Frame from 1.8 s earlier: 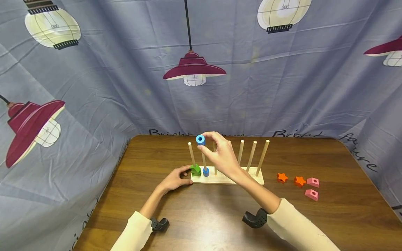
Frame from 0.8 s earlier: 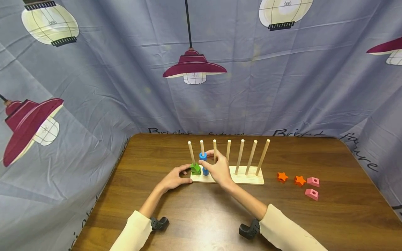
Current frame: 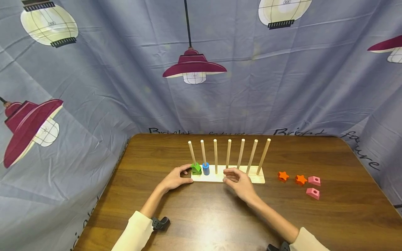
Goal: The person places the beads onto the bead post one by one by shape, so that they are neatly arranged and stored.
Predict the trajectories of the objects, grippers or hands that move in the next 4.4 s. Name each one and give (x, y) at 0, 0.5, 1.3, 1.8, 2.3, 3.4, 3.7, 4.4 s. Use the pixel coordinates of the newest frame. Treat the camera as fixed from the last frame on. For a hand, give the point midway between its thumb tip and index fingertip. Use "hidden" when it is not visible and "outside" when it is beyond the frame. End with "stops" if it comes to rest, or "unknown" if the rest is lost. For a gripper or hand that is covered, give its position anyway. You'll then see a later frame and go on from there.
orange star bead: (283, 176) (283, 176) (281, 174) (279, 175) (280, 163) (216, 135) (215, 137) (216, 144)
right hand: (228, 175) (284, 175) (285, 175) (284, 177) (284, 165) (219, 136) (217, 138) (220, 145)

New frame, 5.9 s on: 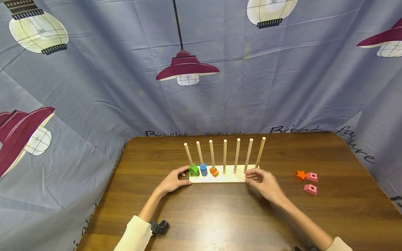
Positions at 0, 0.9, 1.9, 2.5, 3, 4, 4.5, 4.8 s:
orange star bead: (301, 176) (300, 175) (298, 173) (294, 173) (290, 167) (246, 143) (221, 136) (212, 136)
right hand: (250, 178) (309, 172) (301, 174) (298, 174) (294, 168) (247, 143) (224, 137) (215, 137)

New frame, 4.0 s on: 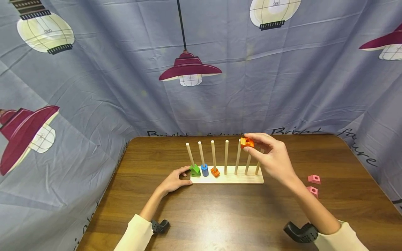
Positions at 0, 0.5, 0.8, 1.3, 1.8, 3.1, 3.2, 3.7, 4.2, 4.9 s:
orange star bead: (247, 143) (223, 136) (214, 136) (213, 141) (213, 145) (215, 169) stops
right hand: (249, 143) (226, 137) (216, 137) (215, 142) (217, 146) (238, 175) (247, 175) (306, 178) (319, 188) (316, 191)

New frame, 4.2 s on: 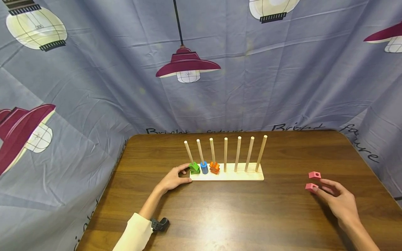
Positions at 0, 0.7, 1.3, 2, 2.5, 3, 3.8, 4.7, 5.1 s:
pink trapezoid bead: (312, 188) (312, 187) (282, 165) (227, 138) (225, 140) (225, 160) (225, 171) stops
pink trapezoid bead: (315, 175) (315, 175) (315, 175) (315, 175) (315, 175) (315, 175) (315, 175) (315, 174) (300, 158)
right hand: (320, 186) (317, 188) (287, 166) (232, 138) (229, 140) (229, 160) (257, 174) (320, 175) (306, 159)

